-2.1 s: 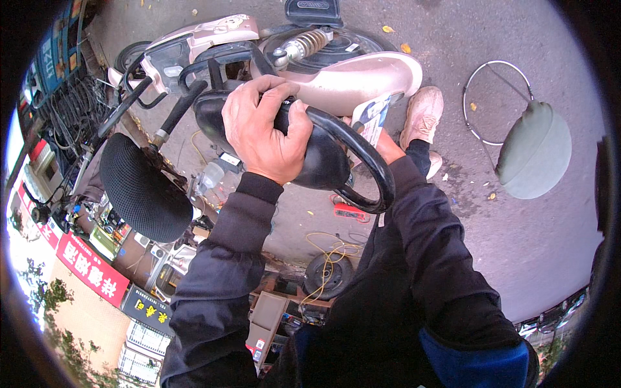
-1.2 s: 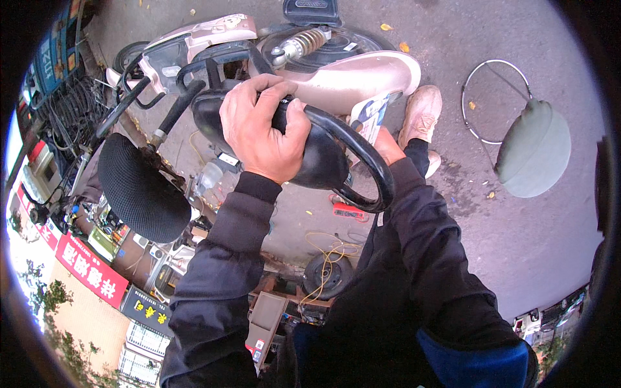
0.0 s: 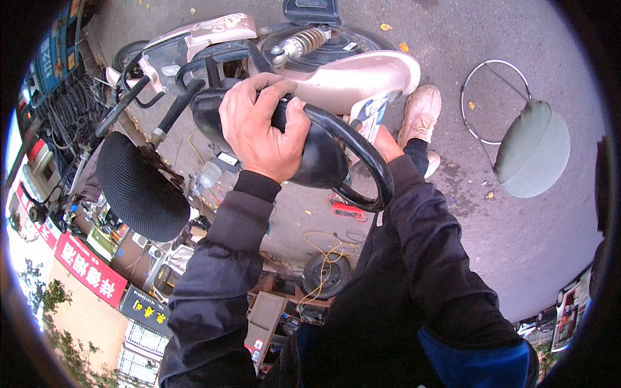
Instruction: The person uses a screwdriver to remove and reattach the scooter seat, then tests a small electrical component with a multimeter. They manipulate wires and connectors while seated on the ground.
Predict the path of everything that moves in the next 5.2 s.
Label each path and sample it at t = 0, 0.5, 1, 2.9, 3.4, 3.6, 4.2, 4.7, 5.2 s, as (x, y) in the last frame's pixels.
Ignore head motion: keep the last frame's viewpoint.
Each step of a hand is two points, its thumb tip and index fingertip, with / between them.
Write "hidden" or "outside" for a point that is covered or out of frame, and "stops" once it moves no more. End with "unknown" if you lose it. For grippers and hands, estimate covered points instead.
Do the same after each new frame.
green and yellow screwdriver: hidden hidden hidden (445, 101) (355, 83) (350, 93) (341, 86) (329, 81) (333, 74)
right hand: (351, 119)/(338, 118) (350, 122)/(337, 121) (355, 120)/(336, 120) (480, 96)/(465, 87) (373, 55)/(364, 58) (368, 69)/(359, 72) (359, 70)/(347, 72) (343, 71)/(332, 74) (344, 67)/(338, 68)

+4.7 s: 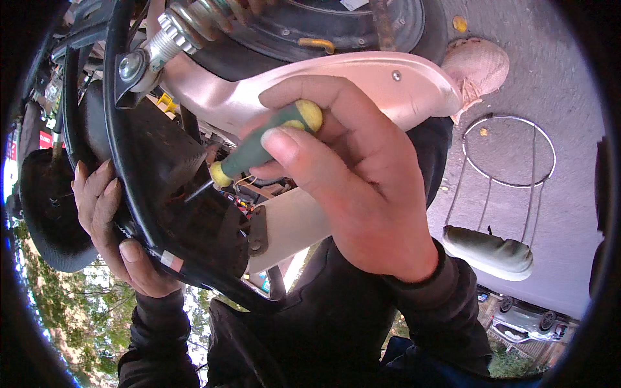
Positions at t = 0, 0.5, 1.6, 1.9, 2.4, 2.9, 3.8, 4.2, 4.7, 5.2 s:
green and yellow screwdriver: (243, 158) (250, 156) (297, 170) (282, 163) (270, 167) (261, 150) (251, 150) (277, 155) (255, 162) (255, 159)
left hand: (127, 246)/(112, 178) (121, 243)/(106, 173) (112, 232)/(93, 167) (117, 231)/(100, 170) (123, 249)/(109, 184) (109, 251)/(93, 192) (106, 242)/(92, 186) (115, 256)/(97, 194) (119, 259)/(103, 201) (113, 255)/(104, 197)
right hand: (283, 140)/(268, 105) (287, 137)/(281, 109) (342, 152)/(328, 131) (319, 145)/(299, 112) (305, 157)/(295, 119) (293, 118)/(286, 87) (280, 108)/(275, 76) (298, 137)/(292, 101) (286, 162)/(279, 117) (276, 160)/(274, 115)

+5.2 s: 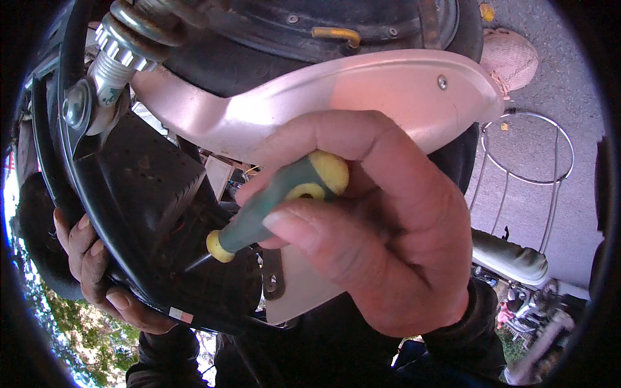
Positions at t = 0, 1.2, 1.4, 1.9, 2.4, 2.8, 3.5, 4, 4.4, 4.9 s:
green and yellow screwdriver: (258, 217) (261, 223) (255, 218) (244, 206) (282, 169) (284, 145) (274, 39) (279, 15) (277, 18) (104, 269)
left hand: (117, 298)/(97, 239) (130, 291)/(97, 237) (123, 294)/(92, 234) (129, 274)/(121, 227) (140, 250)/(119, 240) (119, 243)/(88, 232) (280, 275)/(141, 244) unknown
right hand: (287, 222)/(280, 145) (309, 232)/(289, 166) (284, 217)/(269, 157) (287, 180)/(277, 151) (253, 170)/(313, 134) (266, 165)/(291, 118) (269, 81)/(291, 42) (283, 48)/(299, 28) (285, 55)/(306, 33) (147, 279)/(122, 255)

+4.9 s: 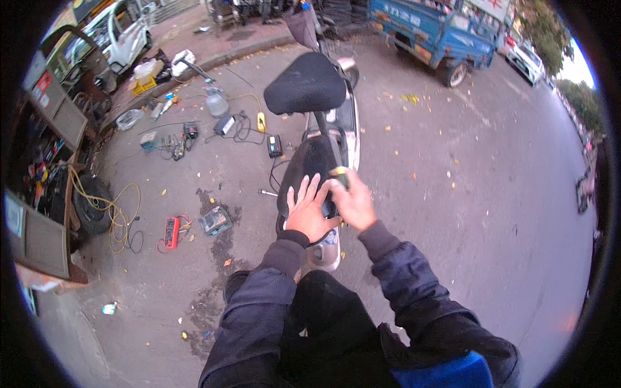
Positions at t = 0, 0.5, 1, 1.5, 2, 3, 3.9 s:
green and yellow screwdriver: (341, 172) (291, 198) (294, 187) (301, 195) (299, 199) (304, 193) (303, 191)
left hand: (336, 220)/(325, 182) (311, 247)/(298, 222) (313, 245)/(295, 210) (315, 243)/(304, 221) (310, 244)/(302, 227) (313, 242)/(306, 228) (316, 241)/(306, 224)
right hand: (336, 187)/(337, 180) (293, 211)/(302, 202) (297, 197)/(299, 187) (299, 208)/(304, 195) (299, 210)/(306, 204) (305, 202)/(313, 195) (305, 200)/(312, 192)

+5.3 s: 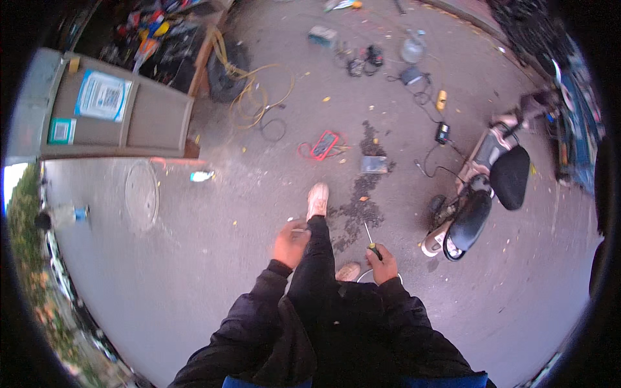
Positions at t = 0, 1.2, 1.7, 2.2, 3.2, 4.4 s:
green and yellow screwdriver: (373, 245) (304, 144) (272, 149) (259, 144) (298, 43) (331, 56)
black power cord: (273, 127) (273, 127) (273, 127) (267, 120) (313, 66) (337, 59)
left hand: (311, 235)/(307, 225) (307, 139)/(311, 146) (277, 145)/(277, 147) (263, 139)/(267, 141) (303, 42)/(311, 47) (337, 57)/(339, 60)
right hand: (369, 250)/(371, 246) (342, 137)/(347, 136) (296, 138)/(302, 136) (277, 122)/(278, 128) (342, 86)/(346, 93) (347, 58)/(342, 62)

